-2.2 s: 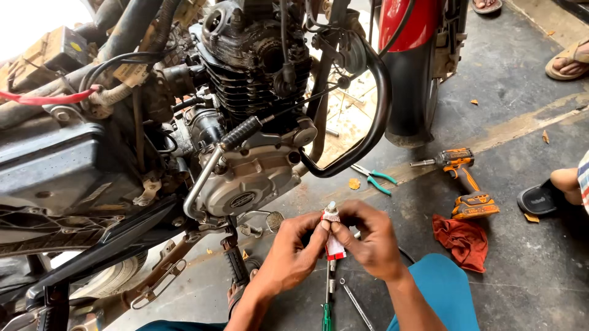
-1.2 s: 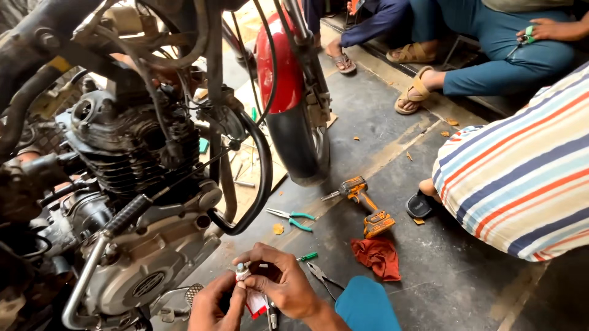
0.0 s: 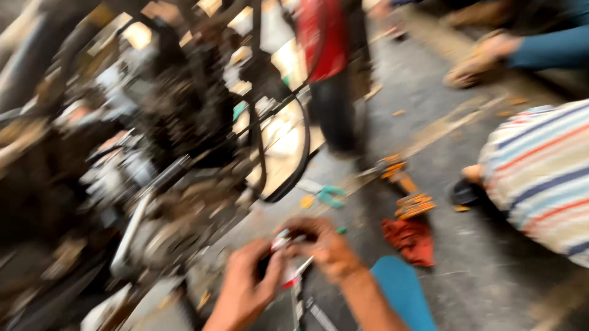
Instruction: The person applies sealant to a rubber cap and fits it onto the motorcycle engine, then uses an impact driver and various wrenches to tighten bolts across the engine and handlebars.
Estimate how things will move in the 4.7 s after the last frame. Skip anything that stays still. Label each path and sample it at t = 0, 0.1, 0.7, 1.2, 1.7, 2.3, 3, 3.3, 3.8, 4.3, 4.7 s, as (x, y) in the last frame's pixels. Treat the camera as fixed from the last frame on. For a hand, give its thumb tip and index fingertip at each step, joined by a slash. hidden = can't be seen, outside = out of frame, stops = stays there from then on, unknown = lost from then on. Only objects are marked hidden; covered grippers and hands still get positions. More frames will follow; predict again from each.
white and red sealant tube: (287, 261) (294, 261) (291, 261) (306, 246) (302, 232) (292, 227) (297, 221) (305, 228) (290, 241) (306, 242) (303, 247)
small white tube cap: hidden hidden hidden hidden hidden (262, 236) (253, 236) (266, 241) (269, 243) (281, 245) (276, 249)
round black engine cap: (263, 266) (270, 263) (266, 264) (260, 265) (260, 262) (263, 256) (233, 251) (248, 259) (248, 261) hidden hidden
left hand: (279, 254)/(282, 250) (286, 251)/(287, 251) (283, 249)/(280, 256) (257, 234)/(275, 245) (255, 244)/(274, 234) (264, 233)/(265, 227) (255, 236)/(256, 237) (260, 240)/(265, 241) (263, 241)/(269, 246) (271, 255)/(275, 244) (276, 254)/(276, 248)
right hand: (286, 250)/(281, 235) (294, 249)/(287, 233) (295, 246)/(287, 228) (300, 237)/(301, 198) (295, 233)/(299, 207) (282, 222)/(288, 196) (285, 220)/(295, 192) (294, 229)/(308, 197) (286, 240)/(298, 214) (295, 241)/(311, 210) (296, 246)/(311, 215)

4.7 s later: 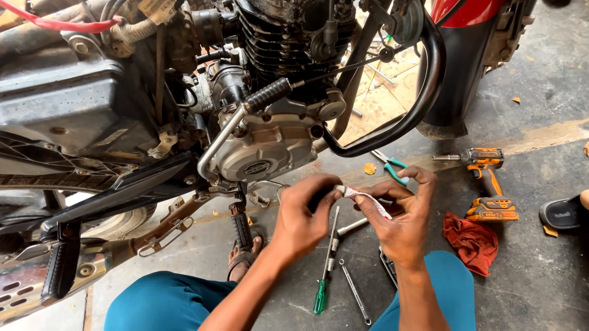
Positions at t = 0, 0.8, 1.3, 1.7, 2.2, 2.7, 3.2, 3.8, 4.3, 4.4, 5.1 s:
white and red sealant tube: (369, 200) (375, 201) (368, 137) hidden hidden hidden hidden hidden hidden hidden hidden
small white tube cap: (340, 189) (349, 205) hidden hidden hidden hidden hidden hidden hidden hidden hidden
round black engine cap: hidden hidden (293, 175) (327, 163) (335, 173) (354, 196) (345, 197) (341, 187) (340, 178) stops
left hand: (338, 194)/(340, 188) (349, 210)/(339, 191) (306, 181)/(301, 162) (336, 180)/(326, 147) (334, 193)/(335, 158) (345, 213)/(343, 187) (339, 210)/(345, 188) (335, 198)/(331, 179) (331, 191)/(328, 184) stops
right hand: (361, 196)/(397, 173) (369, 197)/(376, 172) (372, 137)/(395, 127) (372, 181)/(377, 162) (354, 199)/(367, 161) (333, 208)/(374, 176) (327, 209)/(362, 188) (345, 233)/(368, 177) (341, 226)/(359, 180) (342, 225)/(358, 182) (341, 228)/(341, 205)

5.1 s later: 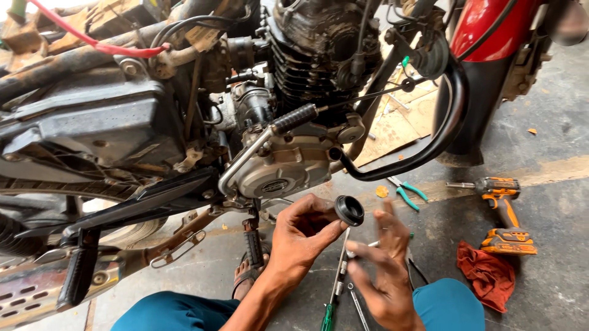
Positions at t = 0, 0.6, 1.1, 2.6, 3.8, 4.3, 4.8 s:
round black engine cap: (349, 211) (339, 212) (334, 213) (352, 232) (335, 240) (333, 234) (335, 229)
left hand: (344, 224)/(339, 218) (326, 216)/(324, 208) (326, 222)/(314, 212) (342, 230)/(349, 219) (327, 209)/(338, 240) (324, 206)/(342, 230) (323, 208)/(338, 224)
right hand: (349, 264)/(350, 242) (355, 267)/(365, 211) (347, 254)/(353, 215) (366, 269)/(373, 212) (341, 273)/(355, 230) (341, 268)/(354, 234) (342, 264)/(354, 229)

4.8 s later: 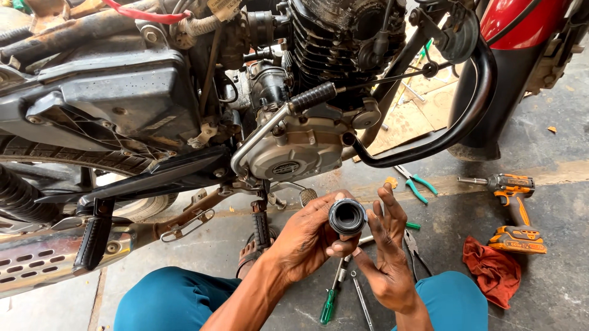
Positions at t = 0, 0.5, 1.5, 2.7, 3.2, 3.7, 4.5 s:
round black engine cap: (347, 216) (345, 215) (344, 209) (345, 208) (346, 207) (344, 204) (340, 196)
left hand: (336, 194)/(350, 211) (336, 194)/(341, 212) (331, 193)/(347, 203) (332, 191)/(341, 207) (330, 198)/(340, 202) (328, 197)/(336, 202) (324, 189)/(330, 195)
right hand: (349, 252)/(367, 217) (349, 251)/(365, 216) (357, 241)/(359, 216) (360, 237)/(362, 216) (352, 254)/(366, 205) (347, 252)/(361, 204) (354, 231)/(357, 199)

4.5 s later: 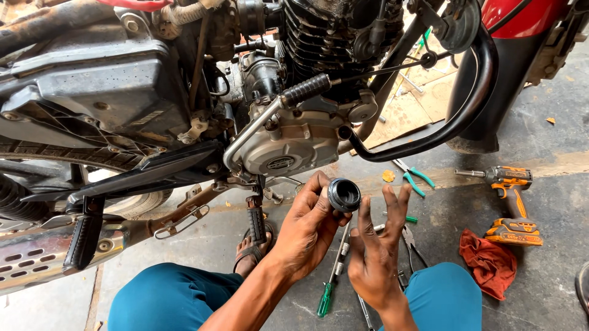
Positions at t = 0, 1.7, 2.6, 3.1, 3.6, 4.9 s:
round black engine cap: (343, 195) hidden hidden hidden hidden outside
red rag: (488, 261) (488, 261) (488, 261) (493, 266) (468, 259) hidden
left hand: (328, 188)/(333, 194) outside unknown
right hand: (356, 232)/(360, 199) (385, 180)/(391, 163) (478, 294)/(485, 284) (444, 257)/(465, 262) (458, 253)/(464, 252) outside

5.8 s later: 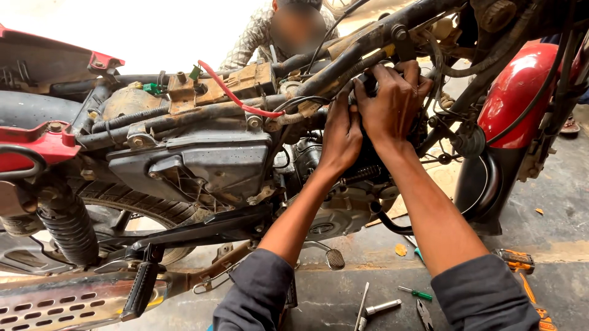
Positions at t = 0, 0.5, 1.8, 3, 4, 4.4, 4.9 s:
round black engine cap: (366, 84) (366, 91) (370, 96) (364, 91) (363, 81) (358, 94) hidden
left hand: (356, 109)/(351, 81) (349, 105)/(352, 85) (357, 107)/(359, 90) (350, 99)/(352, 88) (346, 87)/(354, 91) (354, 90)/(352, 82) (351, 87)/(341, 79)
right hand: (355, 81)/(367, 74) (356, 97)/(368, 74) (359, 101)/(377, 81) (355, 98)/(369, 80) (357, 84)/(375, 64) (378, 130)/(389, 93) (451, 179)/(483, 157)

